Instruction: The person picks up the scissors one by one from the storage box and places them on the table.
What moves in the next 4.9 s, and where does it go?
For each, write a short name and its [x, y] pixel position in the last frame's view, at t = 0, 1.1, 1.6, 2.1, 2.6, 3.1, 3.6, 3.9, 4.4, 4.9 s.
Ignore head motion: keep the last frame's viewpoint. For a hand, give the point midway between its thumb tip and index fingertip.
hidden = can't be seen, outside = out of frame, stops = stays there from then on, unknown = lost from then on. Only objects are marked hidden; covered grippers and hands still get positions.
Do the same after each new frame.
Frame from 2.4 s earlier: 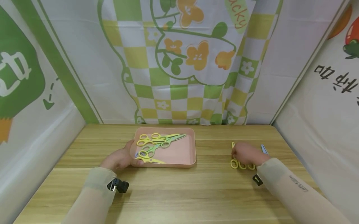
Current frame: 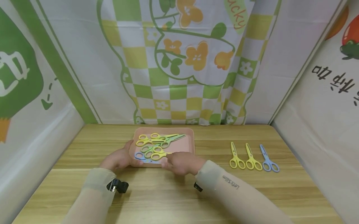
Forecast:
yellow scissors: [163, 154] [168, 155] [173, 158] [174, 153] [191, 147] [214, 150] [216, 158] stops
right hand: [160, 159] [172, 157] [176, 158] [180, 153] [194, 151] [215, 153] [217, 158] [213, 159] [209, 163] [208, 161]

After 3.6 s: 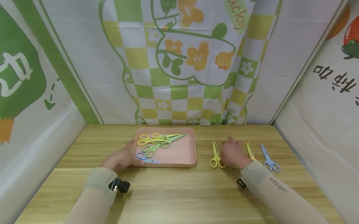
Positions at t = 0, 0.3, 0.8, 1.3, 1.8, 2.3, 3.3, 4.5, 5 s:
yellow scissors: [150, 140] [150, 140] [150, 140] [150, 140] [150, 140] [150, 140] [157, 145] [165, 156] [169, 158]
right hand: [218, 158] [214, 159] [210, 163] [209, 161] [196, 154] [175, 145] [161, 150] [167, 159] [174, 155]

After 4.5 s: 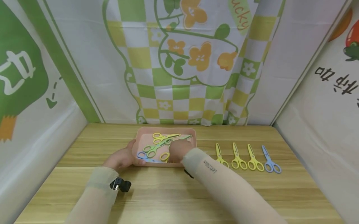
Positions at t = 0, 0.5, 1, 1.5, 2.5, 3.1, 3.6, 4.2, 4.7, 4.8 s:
yellow scissors: [166, 156] [170, 157] [175, 154] [185, 151] [216, 182] [223, 199] [225, 199] [263, 201] [279, 197] [280, 196]
right hand: [168, 159] [175, 155] [179, 153] [188, 155] [220, 186] [227, 199] [223, 204] [258, 205] [273, 199] [274, 198]

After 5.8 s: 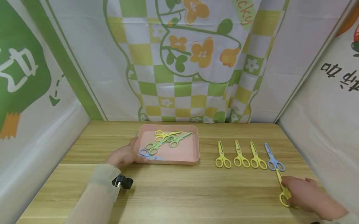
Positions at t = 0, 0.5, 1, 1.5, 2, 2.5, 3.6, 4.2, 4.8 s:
green scissors: [178, 139] [178, 139] [178, 139] [178, 139] [179, 140] [178, 141] [182, 148] [182, 150] [181, 151]
right hand: [278, 194] [272, 186] [211, 150] [168, 151] [164, 153] [166, 155] [181, 152] [186, 151] [187, 151]

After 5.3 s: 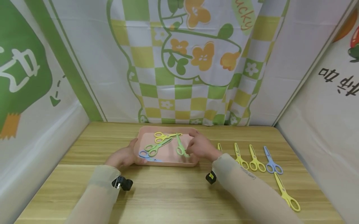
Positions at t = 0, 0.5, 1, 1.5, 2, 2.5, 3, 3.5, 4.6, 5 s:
green scissors: [181, 147] [196, 150] [217, 162] [232, 187] [238, 196] [236, 197] [246, 198] [258, 196] [260, 194] [259, 193]
right hand: [183, 152] [198, 155] [218, 167] [235, 190] [242, 201] [227, 197] [235, 199] [246, 198] [250, 195] [247, 195]

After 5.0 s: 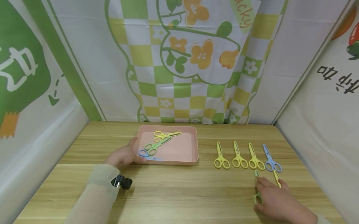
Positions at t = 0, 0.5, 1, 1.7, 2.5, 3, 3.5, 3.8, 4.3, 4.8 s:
green scissors: [258, 190] [256, 181] [256, 181] [256, 181] [256, 181] [256, 181] [256, 181] [256, 181] [256, 181] hidden
green scissors: [156, 146] [156, 146] [156, 146] [161, 146] [174, 149] [177, 150] [177, 151] [178, 151] [178, 146] [193, 142]
right hand: [247, 193] [190, 163] [149, 160] [148, 158] [159, 162] [178, 152] [182, 154] [181, 152] [185, 150] [195, 146]

